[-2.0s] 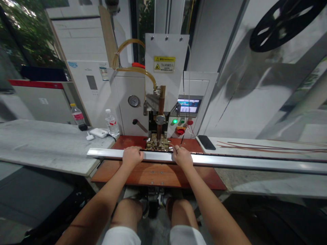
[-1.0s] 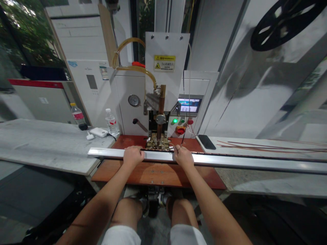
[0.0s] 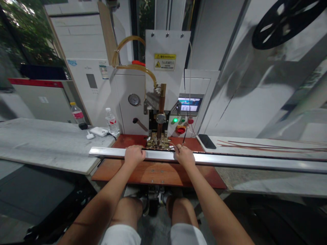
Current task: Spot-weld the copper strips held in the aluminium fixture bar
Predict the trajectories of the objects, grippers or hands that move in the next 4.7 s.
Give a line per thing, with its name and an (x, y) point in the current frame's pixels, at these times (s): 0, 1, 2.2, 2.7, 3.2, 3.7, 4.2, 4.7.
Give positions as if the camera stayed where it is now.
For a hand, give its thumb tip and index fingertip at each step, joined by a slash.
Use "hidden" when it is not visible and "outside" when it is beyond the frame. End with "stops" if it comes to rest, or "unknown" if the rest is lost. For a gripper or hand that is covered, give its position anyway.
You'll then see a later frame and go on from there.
right hand: (176, 147)/(178, 150) (175, 146)/(176, 147) (175, 144)/(176, 146) (175, 144)/(176, 145) (175, 144)/(176, 145) (175, 145)/(176, 146) (174, 143)/(176, 145) (168, 142)/(170, 143)

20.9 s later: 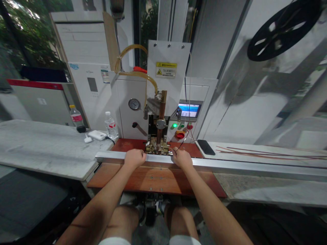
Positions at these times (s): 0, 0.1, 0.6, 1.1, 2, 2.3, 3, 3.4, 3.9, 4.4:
left hand: (144, 154)/(142, 156) (144, 154)/(142, 156) (144, 154)/(142, 156) (143, 154)/(142, 155) (143, 154)/(143, 154) (143, 154)/(143, 155) (143, 153)/(143, 154) (144, 153)/(143, 155) (144, 153)/(143, 154) (138, 151)/(138, 151)
right hand: (172, 151)/(174, 152) (172, 150)/(174, 151) (173, 151)/(174, 152) (173, 151)/(175, 153) (173, 151)/(175, 152) (173, 150)/(175, 152) (173, 149)/(175, 149) (168, 148)/(169, 149) (165, 149)/(167, 150) (166, 150)/(167, 150)

